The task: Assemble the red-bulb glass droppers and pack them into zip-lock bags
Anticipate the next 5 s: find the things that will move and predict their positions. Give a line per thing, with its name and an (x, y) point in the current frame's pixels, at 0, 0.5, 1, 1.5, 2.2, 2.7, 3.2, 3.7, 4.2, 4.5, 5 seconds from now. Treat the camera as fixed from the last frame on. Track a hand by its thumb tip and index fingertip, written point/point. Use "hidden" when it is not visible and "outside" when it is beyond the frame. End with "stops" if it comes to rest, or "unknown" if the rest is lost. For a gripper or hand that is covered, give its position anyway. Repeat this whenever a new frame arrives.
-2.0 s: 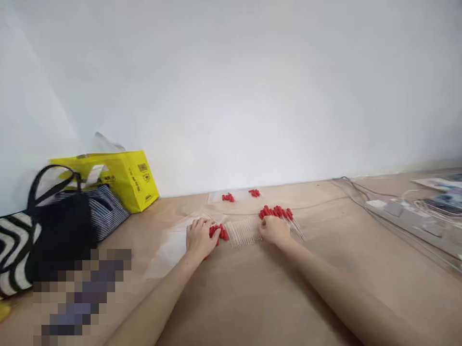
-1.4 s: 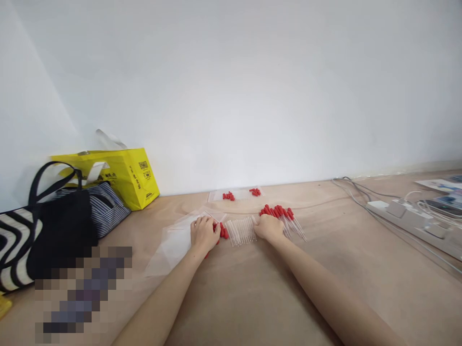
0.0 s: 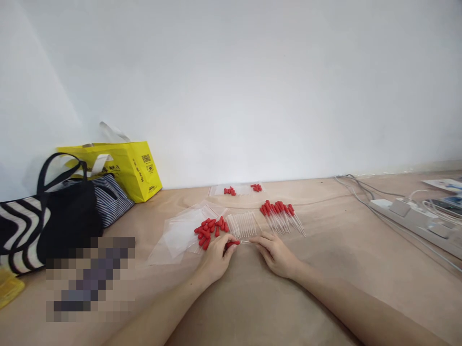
red rubber bulb: (232, 243) (234, 242) (236, 243) (240, 247) (242, 246) (244, 249) (244, 249) (242, 247) (242, 248) (256, 214) (259, 212)
glass dropper tube: (248, 242) (249, 243) (249, 244) (250, 247) (250, 247) (250, 249) (251, 249) (251, 247) (251, 249) (264, 223) hidden
left hand: (234, 246)/(237, 246) (236, 246)/(239, 244) (241, 244)/(243, 244) (242, 248)/(245, 250) (243, 247)/(247, 243) (243, 249)/(249, 248) (244, 250)/(249, 253) (245, 251)/(247, 247) (243, 250)/(247, 246) (227, 243)/(228, 226) (225, 242)/(224, 226)
right hand: (261, 247)/(248, 243) (259, 247)/(247, 243) (258, 247)/(248, 244) (261, 249)/(252, 251) (256, 246)/(252, 248) (256, 249)/(251, 251) (256, 250)/(251, 252) (256, 249)/(250, 249) (256, 249)/(253, 249) (265, 224)/(262, 222) (262, 218)/(263, 221)

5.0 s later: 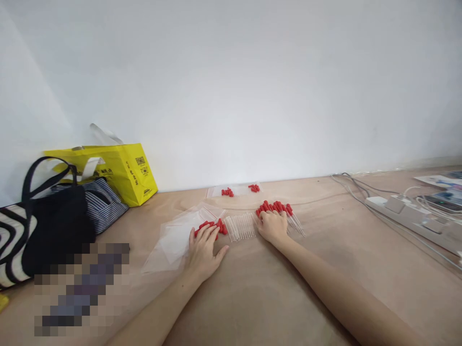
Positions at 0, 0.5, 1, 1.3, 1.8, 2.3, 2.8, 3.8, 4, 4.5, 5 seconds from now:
red rubber bulb: hidden hidden hidden hidden hidden (217, 242) (239, 242) (244, 245) (244, 246) (244, 249) (246, 255)
glass dropper tube: hidden hidden (267, 226) (269, 228) (267, 231) (265, 234) (263, 237) (254, 244) (254, 246) (254, 249) (255, 254)
left hand: (225, 245)/(223, 229) (213, 235)/(214, 227) (211, 225)/(209, 227) (208, 223)/(209, 228) (231, 249)/(234, 245) (219, 244)/(219, 242) (240, 246)/(245, 241) (242, 248)/(248, 245) (242, 248)/(248, 248) (246, 249)/(248, 253) (248, 253)/(250, 260)
right hand: (262, 219)/(262, 221) (258, 220)/(258, 222) (271, 225)/(269, 229) (278, 233)/(271, 230) (278, 235)/(269, 235) (275, 237)/(268, 238) (274, 238)/(270, 241) (263, 246)/(257, 247) (263, 247)/(256, 248) (262, 252)/(253, 251) (263, 256)/(255, 256)

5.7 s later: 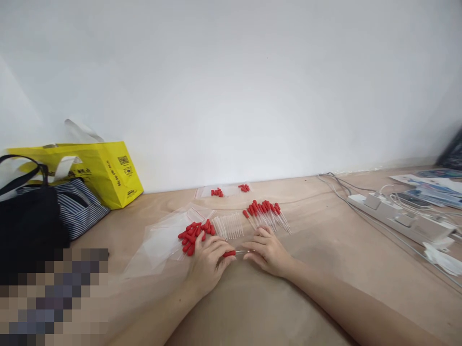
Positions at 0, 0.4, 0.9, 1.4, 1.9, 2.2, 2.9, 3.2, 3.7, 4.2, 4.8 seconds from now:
red rubber bulb: (230, 254) (228, 256) (229, 256) (229, 252) (236, 226) (247, 214) hidden hidden hidden hidden hidden
glass dropper tube: (243, 252) (241, 253) (242, 254) (243, 251) (249, 232) hidden hidden hidden hidden hidden hidden
glass dropper tube: hidden hidden hidden hidden hidden hidden hidden hidden (240, 225) (250, 251) (246, 251)
left hand: (234, 256)/(234, 255) (233, 256)/(233, 259) (234, 257)/(234, 259) (227, 252)/(230, 256) (225, 253)/(224, 234) (220, 250)/(222, 238) (204, 236)/(202, 228) (200, 230)/(196, 227) (208, 222)/(204, 228) (227, 250)/(226, 254) (231, 255)/(233, 253)
right hand: (246, 255)/(242, 249) (250, 253)/(249, 256) (249, 253)/(248, 256) (251, 251)/(249, 252) (255, 236)/(253, 238) (254, 219)/(253, 221) (244, 226)/(245, 227) (243, 225)/(247, 228) (244, 225)/(247, 229) (260, 249)/(263, 251) (253, 250)/(254, 252)

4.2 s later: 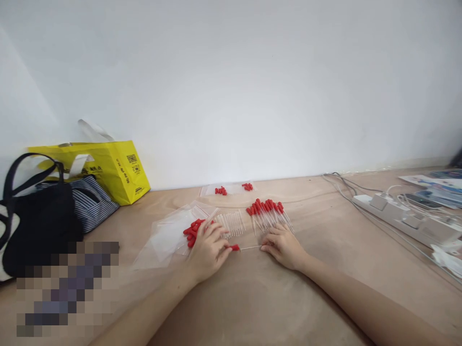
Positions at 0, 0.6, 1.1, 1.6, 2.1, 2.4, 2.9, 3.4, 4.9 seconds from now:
red rubber bulb: (234, 248) (234, 249) (230, 244) (232, 245) (233, 247) (234, 250) (235, 253) (235, 254) (251, 213)
glass dropper tube: (252, 248) (248, 247) (251, 240) (245, 243) (244, 246) (244, 249) (244, 252) (244, 253) (256, 223)
left hand: (230, 245)/(229, 250) (233, 251)/(236, 249) (231, 245)/(233, 245) (234, 246)/(235, 245) (234, 247)/(236, 250) (235, 249)/(238, 252) (237, 253)/(238, 257) (238, 253)/(239, 258) (232, 253)/(232, 243)
right hand: (262, 246)/(265, 248) (255, 247)/(257, 248) (259, 240)/(259, 242) (253, 246)/(247, 245) (253, 248)/(245, 247) (258, 249)/(247, 250) (256, 253)/(248, 254) (254, 253)/(248, 256) (259, 221)/(258, 226)

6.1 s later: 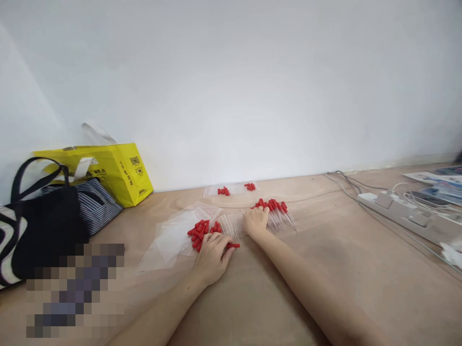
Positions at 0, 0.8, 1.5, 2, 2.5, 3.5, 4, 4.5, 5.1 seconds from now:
red rubber bulb: (233, 245) (232, 245) (234, 246) (239, 253) (240, 250) (241, 256) (238, 252) (249, 216) (249, 211)
glass dropper tube: (243, 222) (249, 240) (246, 245) (248, 251) (248, 249) (249, 253) (249, 250) (258, 226) hidden
left hand: (232, 248)/(235, 248) (234, 246)/(235, 245) (236, 245)/(239, 246) (240, 251)/(243, 254) (241, 250)/(244, 252) (243, 256)/(244, 260) (242, 252)/(242, 254) (228, 244)/(230, 229) (223, 240)/(224, 234)
right hand: (250, 217)/(249, 218) (267, 244)/(256, 243) (260, 249)/(247, 244) (264, 251)/(247, 251) (257, 250)/(249, 251) (263, 252)/(253, 257) (255, 250)/(250, 249) (261, 231)/(256, 225) (253, 222)/(253, 220)

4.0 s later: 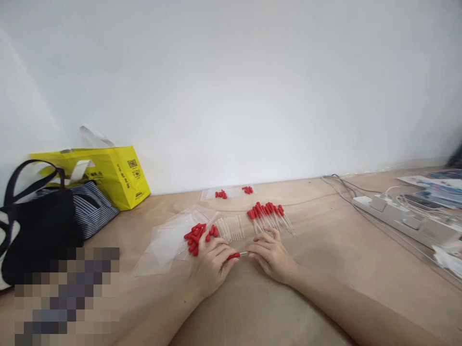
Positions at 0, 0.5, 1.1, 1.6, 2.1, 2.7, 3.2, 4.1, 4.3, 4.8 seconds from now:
red rubber bulb: (234, 256) (246, 219) (247, 215) (247, 215) (247, 214) (243, 213) stops
glass dropper tube: (245, 254) (256, 229) hidden hidden hidden hidden hidden hidden hidden hidden
red rubber bulb: hidden hidden hidden hidden hidden hidden (207, 238) (233, 253) (233, 255) (234, 248)
glass dropper tube: hidden hidden hidden hidden hidden hidden (238, 225) (257, 240) (252, 244) (248, 246)
left hand: (239, 256)/(239, 258) (225, 248)/(227, 233) (220, 244)/(221, 238) (209, 239)/(209, 234) (210, 240)/(211, 236) (210, 240)/(211, 236) (208, 240)/(208, 237) (226, 254)/(230, 253) (231, 255)/(237, 247) (234, 249)/(237, 250)
right hand: (252, 254)/(247, 253) (258, 234)/(253, 228) (251, 225)/(251, 223) (256, 220)/(261, 228) (258, 218)/(260, 224) (246, 223)/(247, 227) (241, 223)/(245, 225) (270, 242)/(258, 240) (264, 245)/(253, 244) (258, 249)/(249, 249)

